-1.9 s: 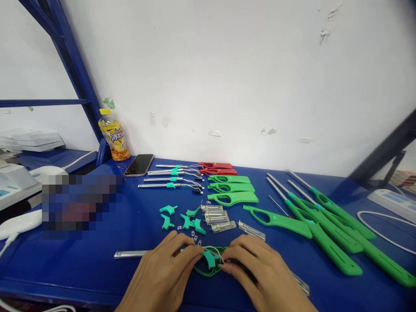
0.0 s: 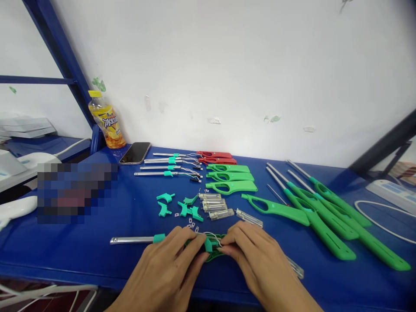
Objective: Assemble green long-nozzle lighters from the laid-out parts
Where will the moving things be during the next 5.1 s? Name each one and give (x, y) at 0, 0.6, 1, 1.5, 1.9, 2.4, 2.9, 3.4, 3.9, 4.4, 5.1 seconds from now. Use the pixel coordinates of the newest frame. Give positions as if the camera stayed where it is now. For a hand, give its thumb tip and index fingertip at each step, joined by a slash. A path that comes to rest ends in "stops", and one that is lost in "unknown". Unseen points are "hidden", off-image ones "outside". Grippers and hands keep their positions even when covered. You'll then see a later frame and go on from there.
left hand: (203, 251)/(210, 239) (202, 254)/(210, 240) (203, 251)/(209, 245) (196, 247)/(203, 247) (177, 235)/(186, 239) (180, 237)/(189, 242) (183, 237)/(187, 238) (180, 235)/(190, 240) (188, 233)/(195, 234) (189, 232)/(202, 229) (185, 215)/(191, 211)
right hand: (223, 243)/(226, 252) (223, 248)/(225, 258) (224, 249)/(222, 256) (221, 247)/(219, 239) (220, 248)/(219, 240) (222, 247)/(220, 240) (222, 249)/(221, 244) (223, 247)/(222, 244) (224, 247)/(219, 237) (227, 250)/(220, 237) (232, 242)/(220, 241)

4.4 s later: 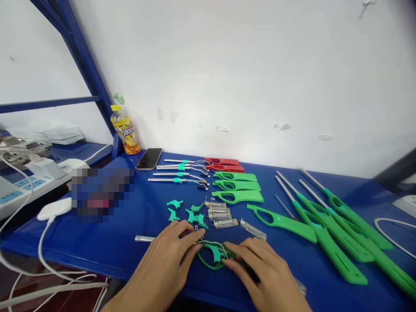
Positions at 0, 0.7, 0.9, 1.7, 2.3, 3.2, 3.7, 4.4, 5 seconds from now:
clear fuel cartridge: (226, 224) (226, 224) (226, 224) (224, 225) (235, 213) (232, 216) (229, 216) (227, 216) (224, 215)
tiny metal clip: hidden hidden hidden hidden hidden (125, 208) hidden hidden (182, 207)
left hand: (194, 237)/(206, 234) (191, 220)/(196, 217) (196, 220)/(201, 214) (190, 227)/(195, 228) (190, 215)/(193, 220) (179, 196)/(178, 195) (132, 204)/(125, 197) (154, 207)/(149, 198) (184, 198)/(186, 206)
right hand: (228, 258)/(223, 244) (233, 251)/(222, 248) (233, 250)/(222, 247) (231, 225)/(229, 223) (234, 212)/(229, 204) (228, 217)/(224, 214) (227, 218)/(224, 216) (227, 217)/(223, 216) (225, 217)/(217, 214)

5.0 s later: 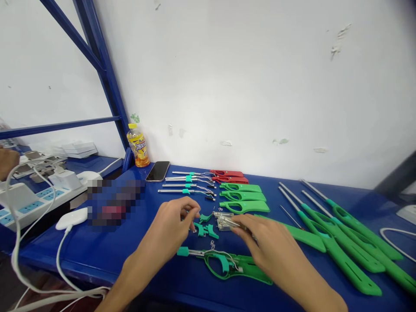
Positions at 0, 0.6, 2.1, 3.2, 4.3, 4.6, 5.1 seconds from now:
clear fuel cartridge: (235, 224) (231, 223) (223, 229) (236, 243) (239, 243) (238, 241) (242, 241)
tiny metal clip: (198, 214) (216, 217) (213, 227) hidden hidden hidden hidden
left hand: (197, 207)/(199, 215) (219, 214)/(220, 220) (222, 225)/(197, 224) (209, 250)/(212, 258) (201, 252)/(214, 263) (212, 255)/(215, 269) (223, 248)/(226, 253)
right hand: (236, 226)/(228, 224) (237, 225)/(221, 216) (245, 231)/(219, 223) (238, 255)/(242, 260) (238, 250)/(243, 259) (239, 243)/(246, 255) (239, 242)/(243, 253)

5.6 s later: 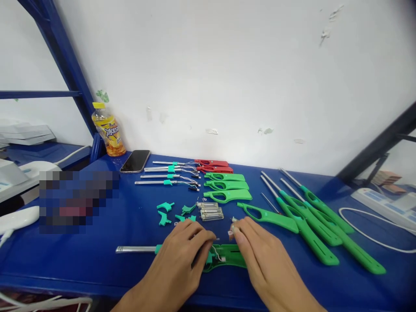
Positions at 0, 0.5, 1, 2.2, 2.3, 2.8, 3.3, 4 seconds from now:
clear fuel cartridge: (233, 233) (229, 244) (229, 245) (227, 250) (227, 251) (230, 252) (227, 253) (234, 246)
left hand: (208, 238)/(218, 242) (206, 242)/(219, 242) (204, 244)/(219, 244) (209, 249)/(219, 252) (210, 248)/(219, 249) (211, 251)/(222, 252) (211, 255)/(220, 253) (204, 253)/(206, 240)
right hand: (236, 232)/(229, 240) (234, 244)/(222, 238) (233, 245)/(221, 241) (230, 254)/(215, 238) (229, 253)/(216, 241) (232, 256)/(218, 243) (231, 258)/(214, 240) (232, 249)/(227, 242)

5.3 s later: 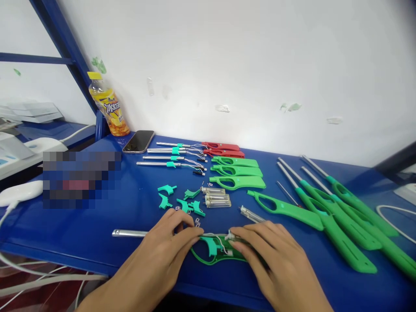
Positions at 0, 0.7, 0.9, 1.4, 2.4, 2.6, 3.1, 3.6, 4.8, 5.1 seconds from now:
clear fuel cartridge: (237, 237) (239, 236) (239, 236) (238, 237) (243, 245) (243, 244) (245, 243) (246, 244) (246, 244) (235, 246)
green lighter cover half: (288, 210) (288, 210) (288, 210) (288, 210) (288, 210) (288, 210) (288, 210) (288, 210) (287, 209) (246, 245)
left hand: (193, 231)/(208, 234) (196, 242)/(207, 244) (195, 243)/(206, 245) (189, 242)/(210, 232) (179, 244)/(212, 238) (179, 244)/(212, 239) (181, 242)/(213, 239) (198, 252)/(228, 244) (200, 254)/(217, 247) (172, 233)/(194, 223)
right hand: (238, 241)/(230, 235) (237, 241)/(233, 235) (237, 239)/(232, 234) (238, 239)/(229, 232) (252, 246)/(227, 239) (254, 246)/(227, 239) (248, 251)/(228, 238) (244, 253)/(228, 237) (296, 218)/(290, 205) (267, 253)/(256, 233)

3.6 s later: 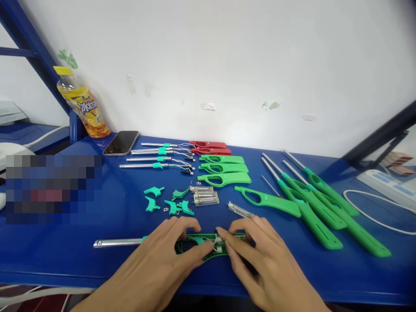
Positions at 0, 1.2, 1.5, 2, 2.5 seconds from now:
open green lighter body with metal nozzle and teal trigger: (205, 244) (204, 245) (202, 249) (199, 250) (199, 252)
clear fuel cartridge: (233, 237) (233, 238) (221, 241) hidden hidden
green lighter cover half: (271, 201) (270, 200) (233, 239) (218, 246) (217, 248)
left hand: (188, 251)/(217, 240) (189, 253)/(206, 245) (159, 236)/(181, 224) (165, 247)/(185, 234) (156, 246)/(181, 232)
right hand: (232, 246)/(217, 233) (278, 208)/(272, 197) (252, 244)/(242, 227) (229, 253)/(216, 238) (226, 254)/(216, 245)

